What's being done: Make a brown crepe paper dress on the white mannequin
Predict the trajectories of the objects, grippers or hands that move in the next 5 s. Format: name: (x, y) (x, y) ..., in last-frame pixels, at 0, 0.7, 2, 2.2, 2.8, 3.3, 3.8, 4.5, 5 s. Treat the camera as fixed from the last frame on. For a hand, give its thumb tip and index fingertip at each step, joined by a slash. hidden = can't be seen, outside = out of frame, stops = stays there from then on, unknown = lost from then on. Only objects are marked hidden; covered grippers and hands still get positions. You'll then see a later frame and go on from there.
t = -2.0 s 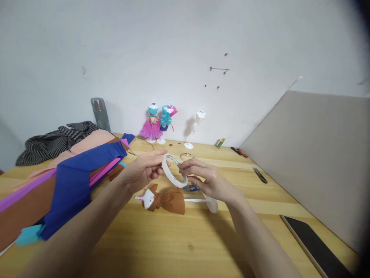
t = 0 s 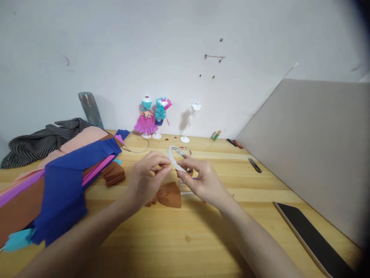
white double-sided tape roll: (178, 160) (178, 172) (166, 153) (166, 153) (166, 144) (170, 144) (172, 144) (180, 151) (175, 149)
blue thread snips: (190, 183) (190, 183) (187, 182) (191, 172) (176, 158) (173, 167) (194, 158) (202, 157) (203, 153)
left hand: (167, 166)/(171, 168) (172, 176)/(162, 176) (154, 151)/(159, 150) (155, 151)/(159, 151) (158, 149)/(159, 151) (160, 151)/(156, 156) (163, 154)/(160, 159) (173, 167)/(170, 170) (168, 161)/(166, 166)
right hand: (179, 170)/(176, 175) (177, 176)/(172, 173) (200, 184)/(196, 182) (200, 175)/(201, 173) (182, 161)/(178, 171) (177, 163)/(169, 173) (181, 163)/(182, 167) (182, 160)/(184, 166) (188, 162)/(194, 168)

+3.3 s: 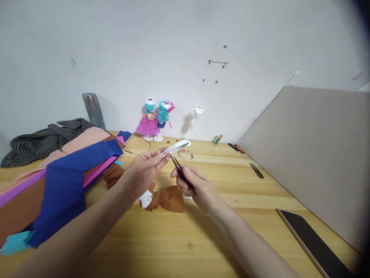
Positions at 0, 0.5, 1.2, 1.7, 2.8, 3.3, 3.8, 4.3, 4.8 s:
white double-sided tape roll: (176, 148) (178, 148) (185, 155) (181, 152) (173, 145) (169, 141) (171, 142) (179, 147) (181, 150)
blue thread snips: (180, 171) (201, 163) (208, 162) (210, 158) (236, 146) (235, 145) (211, 156) (181, 170) (181, 170)
left hand: (166, 154)/(162, 159) (169, 157)/(165, 162) (179, 170)/(175, 174) (174, 165)/(171, 169) (164, 155)/(161, 159) (159, 149)/(157, 153) (162, 153)/(159, 157) (168, 158)/(166, 162) (171, 161)/(169, 165)
right hand: (183, 166)/(173, 176) (186, 167)/(186, 171) (187, 164)/(189, 170) (194, 166)/(199, 172) (222, 147)/(222, 153) (224, 148)/(226, 156) unknown

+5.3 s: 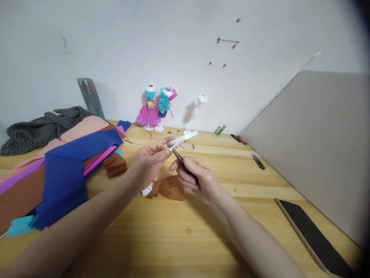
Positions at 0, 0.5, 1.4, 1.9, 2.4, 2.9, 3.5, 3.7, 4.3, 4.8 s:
blue thread snips: (182, 162) (181, 161) (183, 162) (183, 161) (180, 159) (178, 159) (177, 161) (177, 162) (170, 159) (177, 167)
right hand: (183, 158)/(176, 172) (183, 156)/(177, 170) (182, 158)/(175, 173) (183, 157)/(178, 171) (181, 158)/(178, 172) (179, 160)/(179, 174) (176, 159)/(174, 172) (175, 159)/(173, 173) (171, 161)/(169, 174) (171, 170)/(182, 179)

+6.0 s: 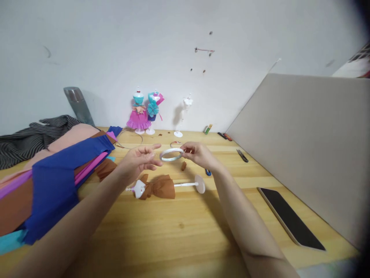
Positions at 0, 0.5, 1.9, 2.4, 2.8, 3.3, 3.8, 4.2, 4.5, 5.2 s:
white double-sided tape roll: (172, 154) (164, 159) stops
small piece of tape: (150, 149) (148, 148) (161, 158) (161, 159) (160, 157) (160, 158) (160, 157) (160, 157) (163, 158) (163, 158)
left hand: (157, 155)/(154, 157) (152, 148)/(147, 151) (160, 160)/(159, 161) (161, 160)/(160, 161) (160, 156)/(159, 160) (161, 156)/(159, 160) (160, 156)/(158, 159) (160, 157)/(158, 161) stops
right hand: (181, 154)/(180, 154) (177, 163)/(172, 164) (160, 155)/(162, 160) (163, 158)/(165, 162) (167, 161)/(163, 160) (166, 158)/(165, 158) (174, 151)/(178, 160) (171, 152)/(167, 150) (166, 156)/(167, 162) (169, 156)/(170, 161)

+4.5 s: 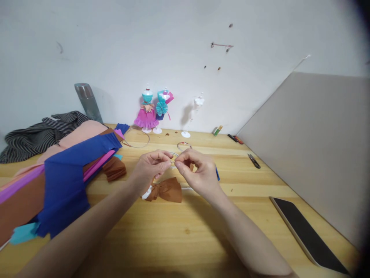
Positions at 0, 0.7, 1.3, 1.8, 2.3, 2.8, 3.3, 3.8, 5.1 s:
small piece of tape: (173, 163) (174, 162) (174, 164) (177, 159) (179, 158) (178, 174) (164, 177) (160, 178) (158, 187)
left hand: (172, 162)/(170, 165) (172, 162)/(170, 166) (174, 164)/(172, 168) (171, 160)/(176, 160) (158, 144)/(178, 157) (162, 152)/(165, 144) (156, 187)/(155, 190) (159, 192)/(154, 192) (154, 192)/(154, 200)
right hand: (177, 161)/(178, 167) (180, 161)/(181, 167) (179, 163)/(181, 171) (182, 161)/(182, 169) (184, 159)/(185, 168) (180, 172)/(181, 178) (167, 176)/(171, 179) (163, 178)/(164, 180) (160, 184)/(161, 188)

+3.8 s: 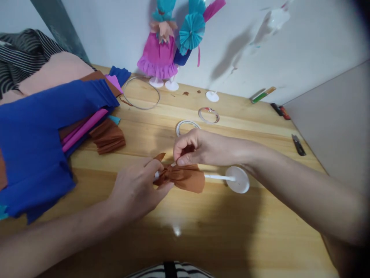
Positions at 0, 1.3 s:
small piece of tape: (173, 164) (167, 172)
left hand: (169, 180)/(160, 177) (161, 178)/(160, 187)
right hand: (177, 164)/(180, 169) (171, 170)/(172, 176)

